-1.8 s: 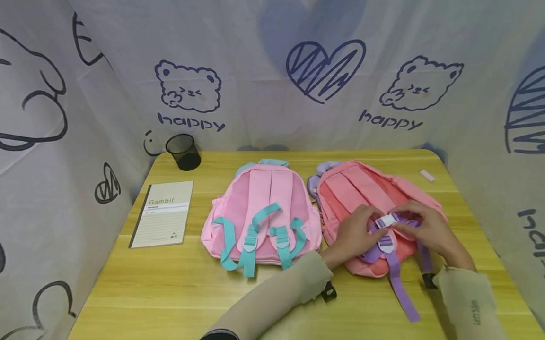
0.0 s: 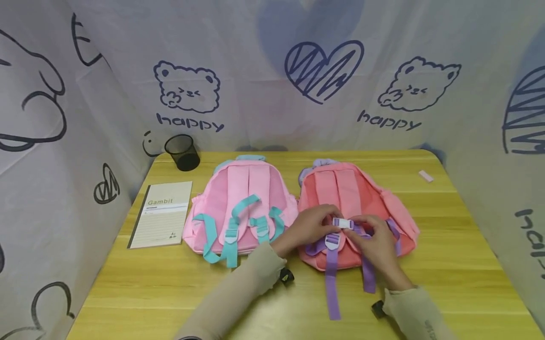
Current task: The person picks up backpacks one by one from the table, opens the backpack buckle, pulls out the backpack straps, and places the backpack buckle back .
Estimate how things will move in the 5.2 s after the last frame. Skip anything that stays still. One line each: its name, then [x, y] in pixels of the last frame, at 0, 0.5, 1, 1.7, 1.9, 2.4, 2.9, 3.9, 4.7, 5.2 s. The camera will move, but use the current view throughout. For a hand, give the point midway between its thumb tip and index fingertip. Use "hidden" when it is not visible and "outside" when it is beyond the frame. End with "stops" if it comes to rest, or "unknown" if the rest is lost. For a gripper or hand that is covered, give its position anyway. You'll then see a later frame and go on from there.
left hand: [336, 222] [333, 221] [332, 221] [332, 222] [332, 222] [332, 222] [332, 222] [333, 221] [330, 215] [327, 211]

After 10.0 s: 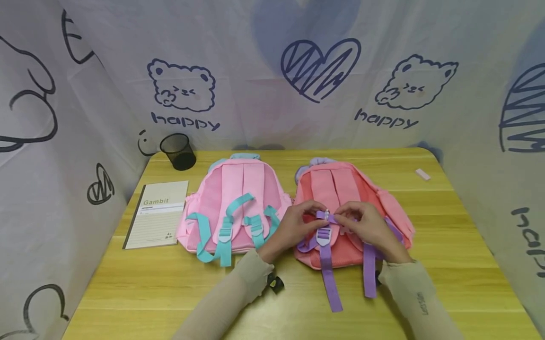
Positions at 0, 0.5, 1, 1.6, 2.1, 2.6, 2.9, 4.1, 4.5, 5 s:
left hand: [323, 214] [323, 215] [326, 210] [326, 212] [329, 217] [330, 220] stops
right hand: [329, 213] [326, 211] [326, 212] [329, 211] [335, 217] [335, 224] [336, 222] [341, 218] stops

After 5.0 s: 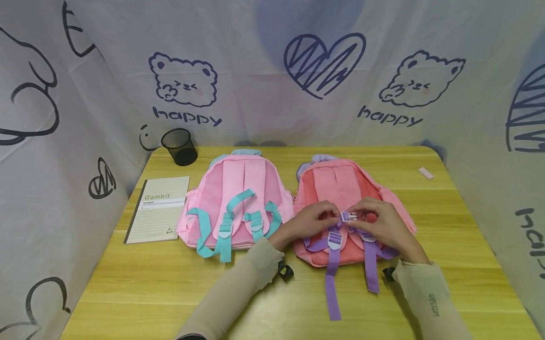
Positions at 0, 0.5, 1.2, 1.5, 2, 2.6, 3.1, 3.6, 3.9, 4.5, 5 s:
right hand: [341, 215] [340, 212] [342, 203] [338, 207] [338, 210] [335, 210] [334, 211] [337, 210] stops

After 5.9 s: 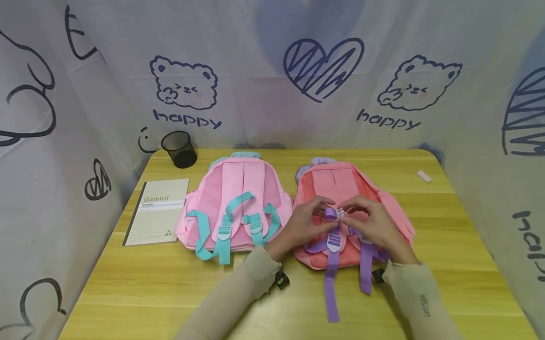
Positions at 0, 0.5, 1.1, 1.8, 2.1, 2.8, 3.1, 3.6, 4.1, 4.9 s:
right hand: [334, 210] [339, 210] [339, 217] [343, 214] [344, 213] [345, 211] [345, 210] [347, 211] [352, 210] [356, 212]

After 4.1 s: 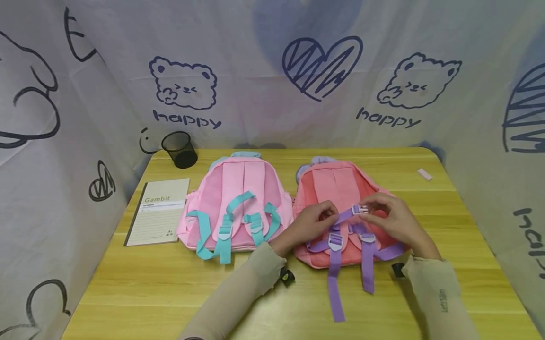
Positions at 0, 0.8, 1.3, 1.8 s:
left hand: [333, 215] [337, 218] [330, 216] [272, 188]
right hand: [353, 209] [356, 211] [356, 210] [372, 199]

